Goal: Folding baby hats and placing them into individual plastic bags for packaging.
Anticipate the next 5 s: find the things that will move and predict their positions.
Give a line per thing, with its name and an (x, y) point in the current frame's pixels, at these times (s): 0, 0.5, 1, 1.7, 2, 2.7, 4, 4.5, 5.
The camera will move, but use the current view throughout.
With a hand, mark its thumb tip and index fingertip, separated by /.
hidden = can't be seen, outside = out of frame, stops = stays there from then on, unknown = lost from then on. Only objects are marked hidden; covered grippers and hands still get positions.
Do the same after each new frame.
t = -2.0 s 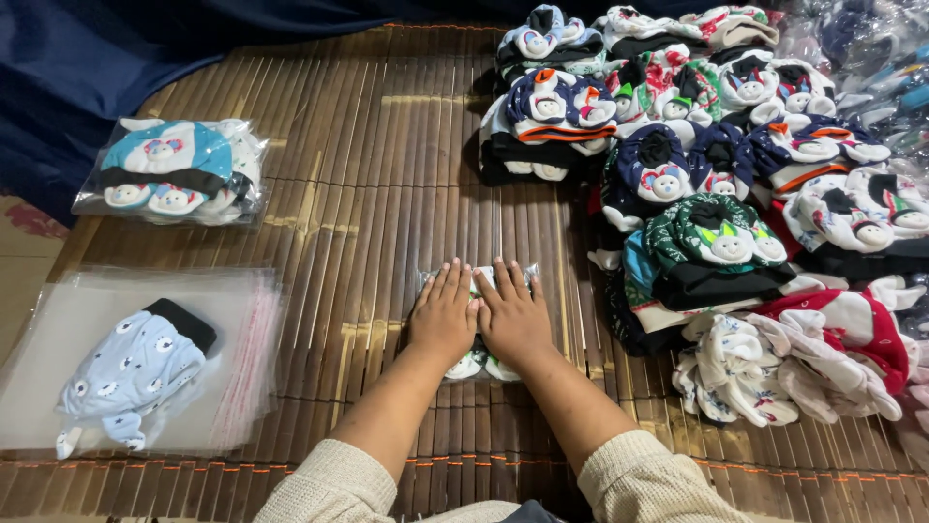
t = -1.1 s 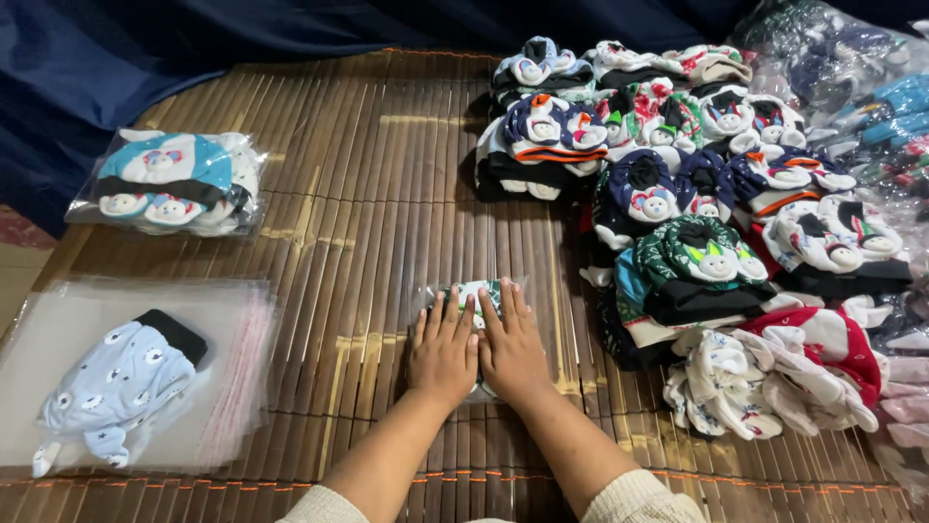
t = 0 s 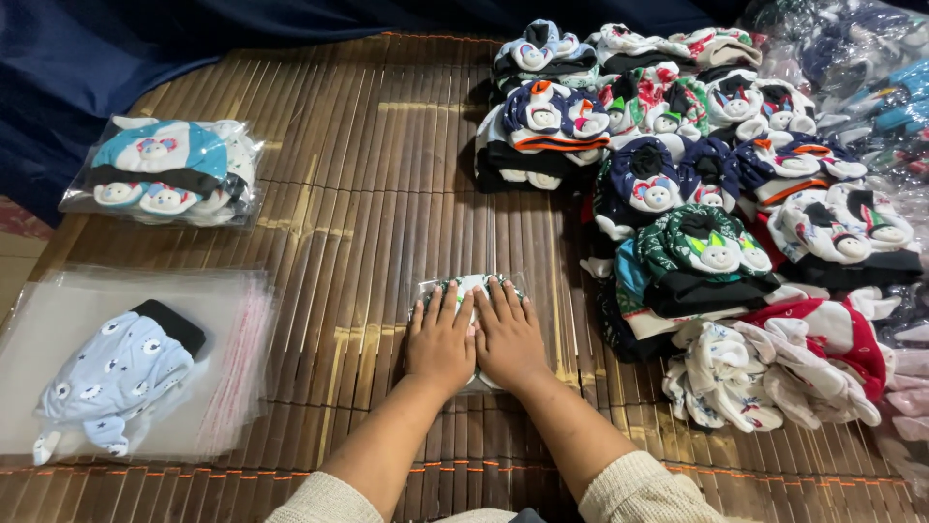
bagged green hat and booties set: (470, 331) (469, 330) (471, 334) (467, 340) (467, 340) (468, 378) (460, 352) (444, 331) (431, 331)
left hand: (470, 333)/(470, 292) (468, 326)/(439, 280) (436, 326)/(430, 298) (420, 417)/(451, 410) (400, 401)/(430, 401) (401, 396)/(437, 389) (418, 383)/(418, 353) (328, 379)/(407, 349) (394, 375)/(404, 351)
right hand: (478, 329)/(478, 290) (476, 322)/(489, 284) (504, 326)/(505, 291) (480, 402)/(477, 339) (491, 398)/(486, 341) (503, 456)/(482, 402) (526, 374)/(527, 345) (506, 363)/(513, 338) (482, 373)/(494, 345)

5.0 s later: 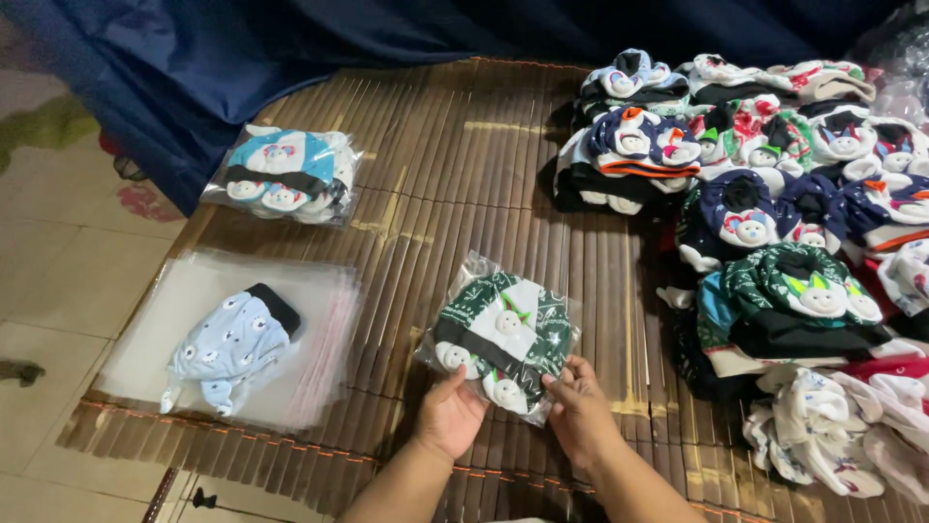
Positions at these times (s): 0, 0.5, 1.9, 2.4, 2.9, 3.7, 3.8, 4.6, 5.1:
bagged green hat and booties set: (502, 336) (496, 340) (283, 157) (297, 151) (291, 142) stops
navy and white baby hat with orange trim: (649, 154) (649, 154) (649, 154) (649, 154) (649, 154) (649, 154) (649, 154) (649, 154) (637, 128)
navy baby bootie with orange trim: (627, 132) (627, 132) (627, 132) (627, 132) (627, 132) (627, 132) (627, 132) (627, 132) (622, 112)
navy baby bootie with orange trim: (676, 142) (676, 142) (676, 142) (676, 142) (676, 142) (676, 142) (676, 142) (676, 142) (670, 115)
left hand: (464, 373)/(474, 352) (470, 371)/(466, 343) (262, 172)/(240, 168) (282, 170)/(255, 188) (271, 161)/(209, 141) (332, 160)/(309, 122) (379, 181)/(359, 137) (501, 277)/(480, 247) (501, 277)/(482, 247)
right hand: (548, 383)/(562, 357) (536, 389)/(552, 370) (545, 368)/(550, 344) (546, 365)/(551, 343) (546, 367)/(552, 341) (546, 372)/(555, 345) (545, 370)/(553, 345) (644, 183)/(650, 141) (642, 142)/(637, 127)

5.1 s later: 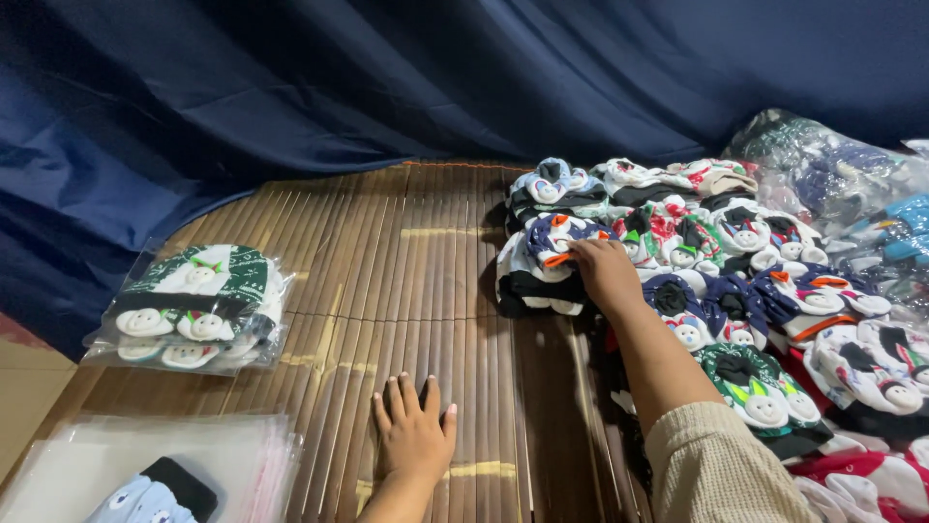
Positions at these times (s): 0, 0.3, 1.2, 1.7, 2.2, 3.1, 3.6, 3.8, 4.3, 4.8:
navy and white baby hat with orange trim: (570, 248) (566, 248) (532, 268) (516, 451) (513, 487) stops
navy baby bootie with orange trim: (555, 235) (551, 236) (505, 255) (487, 448) (488, 499) (415, 474) (425, 497) (424, 512) stops
navy baby bootie with orange trim: (599, 237) (596, 235) (567, 254) (552, 454) (551, 499) (593, 463) (614, 477) (618, 489) stops
left hand: (452, 409)/(428, 376) (453, 409)/(429, 376) (453, 410)/(430, 379) (449, 405)/(447, 372) (452, 459)/(458, 437) (406, 487)/(399, 464) (458, 517)/(454, 482) (483, 484)/(480, 449) (506, 456)/(483, 410) (554, 471)/(535, 425)
right hand: (577, 260)/(571, 245) (581, 265)/(568, 243) (524, 290)/(514, 258) (503, 489)/(487, 448) outside/(527, 501) (620, 483)/(609, 459) outside/(574, 497) outside/(542, 522) outside outside

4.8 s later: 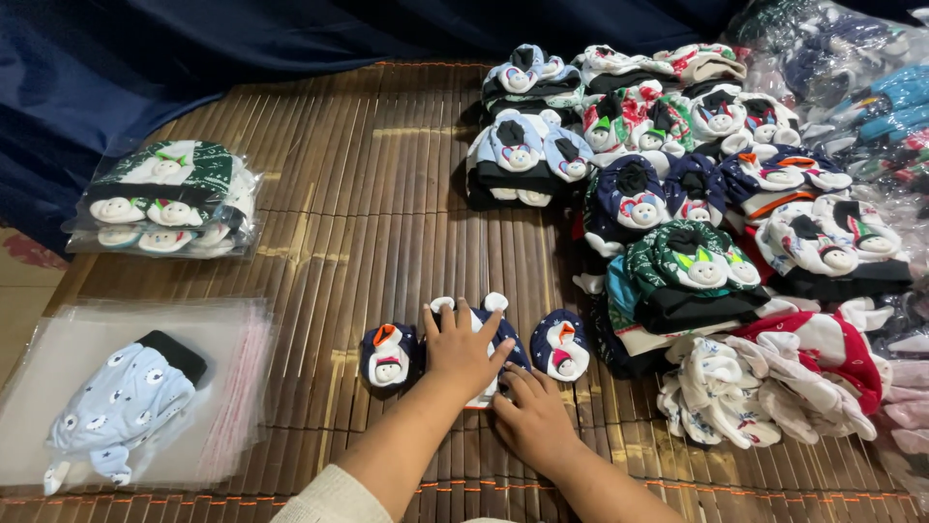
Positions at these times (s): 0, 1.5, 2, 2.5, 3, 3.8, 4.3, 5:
navy baby bootie with orange trim: (560, 346) (563, 342) (476, 378) (485, 378) (498, 385) (496, 404) stops
left hand: (510, 342)/(496, 307) (470, 367)/(473, 340) (460, 352)/(473, 326) (468, 363)/(476, 332) (472, 378)/(479, 348) (453, 392)/(469, 361) (430, 383)/(434, 349) (388, 358)/(387, 325)
right hand: (497, 413)/(496, 397) (594, 352)/(580, 335) (501, 415)/(482, 389) (486, 414)/(477, 384) (502, 405)/(499, 379) (527, 401)/(522, 375) (514, 385)/(509, 364) (517, 379)/(516, 358)

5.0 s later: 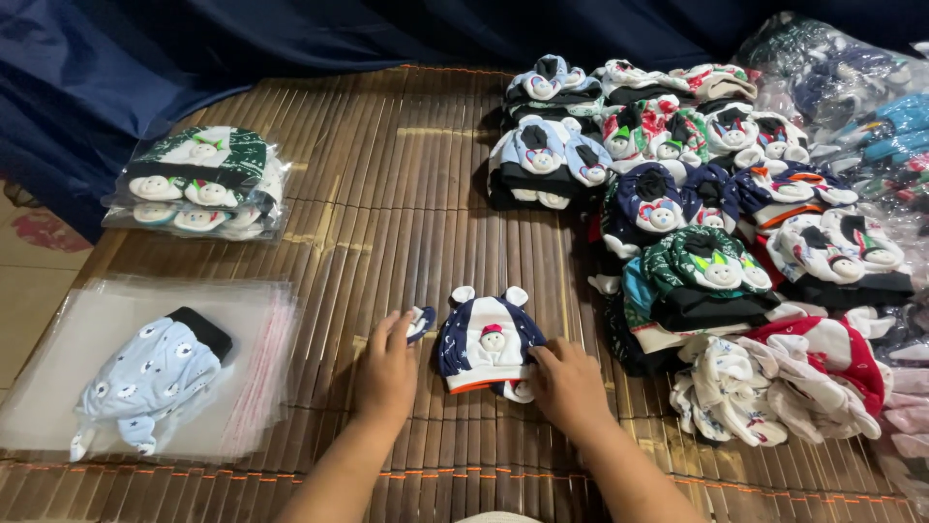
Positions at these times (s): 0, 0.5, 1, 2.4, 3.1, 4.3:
navy baby bootie with orange trim: (415, 325) (490, 351) (510, 349) (497, 359) hidden hidden
left hand: (408, 346)/(410, 314) (498, 395)/(500, 373) (468, 393)/(475, 358) (479, 346)/(484, 328) (472, 373)/(480, 357) (469, 375)/(477, 349)
right hand: (534, 372)/(533, 351) (505, 394)/(495, 354) (535, 377)/(524, 347) (486, 397)/(477, 366) (481, 391)/(482, 369) (492, 391)/(484, 368)

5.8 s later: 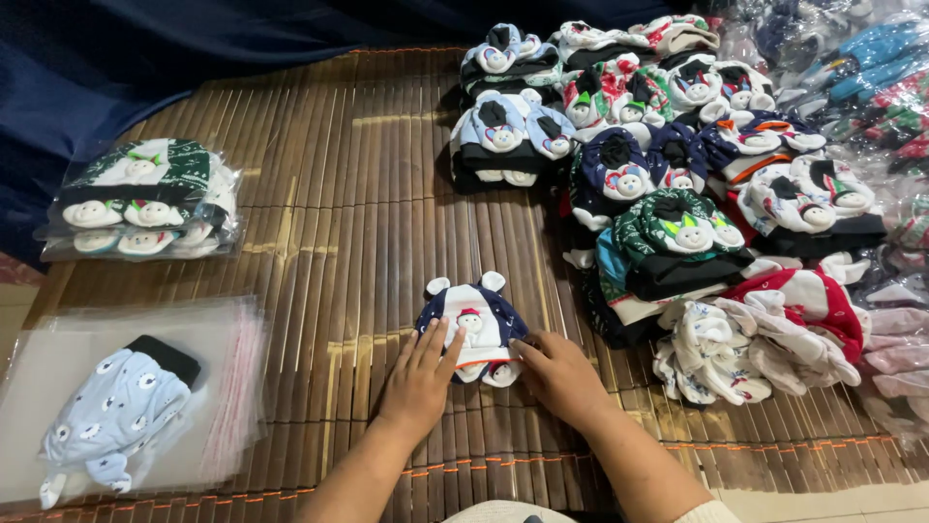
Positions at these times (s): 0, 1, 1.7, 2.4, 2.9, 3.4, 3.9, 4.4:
navy and white baby hat with orange trim: (469, 324) (466, 328) (467, 329) (469, 325) (465, 323) (467, 325) (452, 335) (451, 337)
navy baby bootie with orange trim: (469, 372) (469, 372) (469, 372) (456, 377) (449, 380) (453, 379) (438, 391) (439, 392)
navy baby bootie with orange trim: (501, 373) (501, 373) (501, 373) (501, 373) (498, 377) (496, 378) (483, 385) (482, 387)
left hand: (445, 369)/(460, 328) (441, 382)/(441, 369) (437, 393)/(439, 378) (464, 368)/(447, 322) (426, 333)/(404, 341) (429, 330)/(414, 333) (412, 345)/(393, 331) (420, 353)/(394, 334)
right hand: (524, 371)/(515, 342) (519, 372)/(517, 353) (521, 373)/(515, 353) (520, 372)/(515, 352) (509, 335)/(528, 321) (500, 338)/(513, 321) (484, 352)/(499, 325) (492, 358)/(499, 328)

